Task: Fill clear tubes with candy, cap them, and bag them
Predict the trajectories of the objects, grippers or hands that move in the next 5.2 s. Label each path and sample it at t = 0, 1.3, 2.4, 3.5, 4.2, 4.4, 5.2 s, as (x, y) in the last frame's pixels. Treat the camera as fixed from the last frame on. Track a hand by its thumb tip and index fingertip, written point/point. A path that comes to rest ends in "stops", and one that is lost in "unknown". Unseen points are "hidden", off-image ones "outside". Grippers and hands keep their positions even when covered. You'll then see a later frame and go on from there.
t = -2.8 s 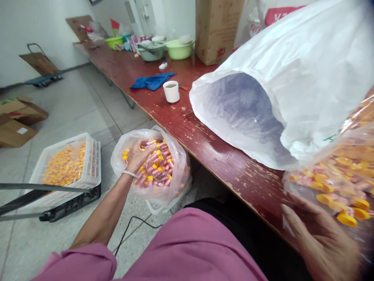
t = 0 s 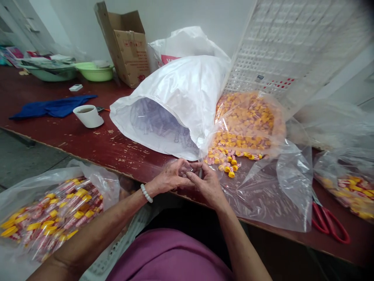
bunch of clear tubes: (186, 169) (186, 183) (195, 190) (198, 186) (195, 186) (192, 183) (197, 189)
yellow cap with pink candy: hidden hidden (203, 185) hidden hidden (198, 176) hidden
yellow cap with pink candy: hidden hidden hidden (214, 180) (196, 178) (189, 175) hidden
left hand: (194, 183)/(192, 171) (191, 185)/(195, 177) (203, 197)/(201, 192) (205, 193)/(203, 187) (208, 192)/(204, 187) (202, 185)/(197, 182) (209, 198)/(206, 191)
right hand: (188, 172)/(189, 167) (227, 170)/(225, 163) (194, 205)/(204, 181) (211, 181)/(208, 176) (193, 202)/(201, 177) (228, 166)/(229, 163) (207, 188)/(205, 168)

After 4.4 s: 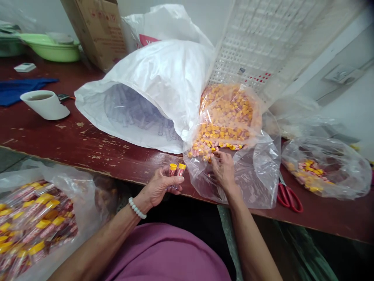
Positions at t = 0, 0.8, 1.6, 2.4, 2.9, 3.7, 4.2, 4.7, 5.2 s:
bunch of clear tubes: (176, 176) (182, 182) (174, 184) (164, 188) (10, 195) hidden hidden hidden hidden
bunch of clear tubes: hidden hidden hidden hidden hidden hidden hidden (153, 162) (161, 165)
yellow cap with pink candy: (182, 169) hidden (183, 176) (172, 179) hidden hidden hidden hidden hidden
yellow cap with pink candy: (173, 169) hidden (175, 175) (164, 179) hidden hidden hidden hidden hidden
yellow cap with pink candy: hidden (184, 175) (167, 176) (155, 179) hidden hidden hidden hidden hidden
left hand: (185, 178)/(181, 175) (193, 189)/(190, 183) (184, 189)/(187, 182) (175, 191)/(179, 184) (45, 187)/(37, 191) (118, 137)/(119, 133) (152, 129)/(146, 126) (161, 167)/(163, 159) (165, 167)/(169, 159)
right hand: (212, 157)/(212, 154) (191, 180)/(188, 161) (172, 204)/(183, 168) (164, 204)/(173, 173) (163, 193)/(168, 170) (173, 181)/(169, 176) (176, 180)/(171, 175) (162, 167)/(154, 151) (160, 166)/(158, 158)

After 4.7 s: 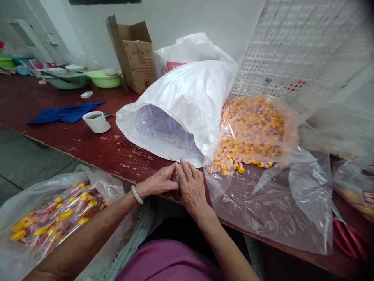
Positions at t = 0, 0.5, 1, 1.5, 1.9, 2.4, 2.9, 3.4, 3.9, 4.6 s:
bunch of clear tubes: (175, 176) (183, 180) (174, 184) (158, 174) (145, 171) (167, 167) (175, 174) (185, 185) (195, 196) (193, 194)
yellow cap with pink candy: hidden hidden hidden hidden hidden hidden hidden (237, 169) (208, 188) (202, 187)
left hand: (182, 182)/(184, 174) (187, 183)/(191, 175) (177, 178)/(177, 177) (159, 169)/(165, 165) (152, 167)/(154, 160) (167, 168)/(167, 161) (179, 172)/(179, 166) (199, 192)/(195, 183) (207, 204)/(206, 197) (203, 195)/(202, 191)
right hand: (183, 181)/(176, 165) (182, 182)/(180, 172) (183, 193)/(177, 186) (173, 155)/(170, 147) (172, 146)/(170, 145) (167, 171)/(166, 165) (233, 173)/(230, 171) (242, 168)/(238, 164) (210, 194)/(209, 187) (218, 190)/(223, 173)

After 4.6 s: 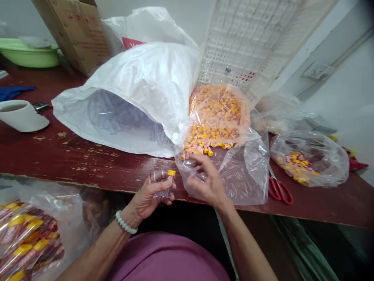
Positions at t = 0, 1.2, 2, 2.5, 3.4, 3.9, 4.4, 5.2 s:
bunch of clear tubes: (162, 183) (173, 191) (170, 181) (173, 186) (169, 191) (68, 198) hidden hidden
left hand: (173, 182)/(173, 178) (185, 197)/(184, 189) (179, 188)/(176, 181) (187, 194)/(184, 186) (178, 194)/(179, 188) (91, 198)/(89, 195) outside (110, 129)/(121, 127)
right hand: (186, 175)/(190, 158) (165, 207)/(171, 183) (212, 150)/(210, 146) (182, 185)/(177, 165) (159, 207)/(164, 177) (150, 204)/(160, 167) (166, 189)/(167, 176) (173, 185)/(171, 178)

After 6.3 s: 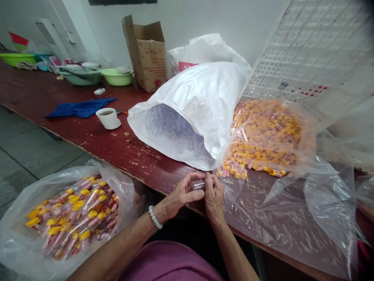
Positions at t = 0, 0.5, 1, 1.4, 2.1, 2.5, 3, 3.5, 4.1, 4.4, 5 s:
bunch of clear tubes: (198, 185) (172, 187) (169, 163) (176, 172) (201, 190) (204, 196) (206, 198) (200, 190) (208, 198) (213, 203) (205, 195)
yellow cap with pink candy: hidden hidden hidden hidden (236, 188) (225, 195) (212, 199) (205, 188) hidden hidden (211, 196)
yellow cap with pink candy: hidden hidden hidden hidden hidden hidden hidden hidden (221, 197) (212, 196) (204, 188)
left hand: (205, 194)/(205, 179) (180, 190)/(184, 183) (175, 161)/(171, 161) (189, 174)/(182, 169) (214, 203)/(206, 190) (216, 208)/(209, 198) (216, 214)/(210, 202) (212, 201)/(204, 189) unknown
right hand: (207, 175)/(200, 179) (178, 152)/(179, 148) (174, 166)/(173, 159) (250, 174)/(246, 170) (237, 190)/(233, 183) (222, 197)/(221, 186) (200, 226)/(211, 198) (235, 169)/(238, 167) (227, 201)/(223, 186) (230, 216)/(212, 199) (244, 164)/(243, 161)

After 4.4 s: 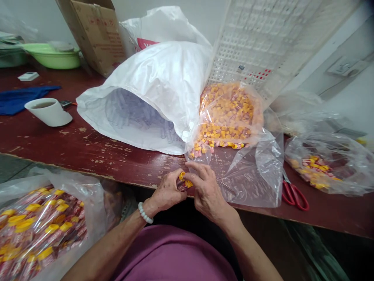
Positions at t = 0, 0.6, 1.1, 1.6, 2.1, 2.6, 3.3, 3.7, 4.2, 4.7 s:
bunch of clear tubes: (183, 182) (177, 177) (183, 178) (180, 182) (176, 181) (31, 197) hidden hidden hidden hidden
yellow cap with pink candy: (182, 176) (176, 171) (182, 172) hidden hidden hidden hidden hidden hidden hidden
yellow cap with pink candy: hidden hidden (189, 169) (179, 179) (175, 176) hidden hidden hidden hidden hidden
left hand: (186, 191)/(185, 185) (182, 187)/(178, 179) (192, 189)/(189, 178) (188, 196)/(191, 182) (184, 194)/(182, 187) (63, 193)/(46, 193) (82, 155)/(92, 146) (145, 116)/(135, 113) (151, 128)/(148, 119) (148, 142)/(153, 134)
right hand: (199, 188)/(181, 178) (212, 144)/(211, 141) (190, 173)/(191, 169) (176, 196)/(180, 181) (180, 186)/(181, 174) (180, 190)/(185, 170) (174, 182)/(171, 175) (183, 178)/(182, 174) (184, 177)/(182, 174) (172, 171)/(168, 163)

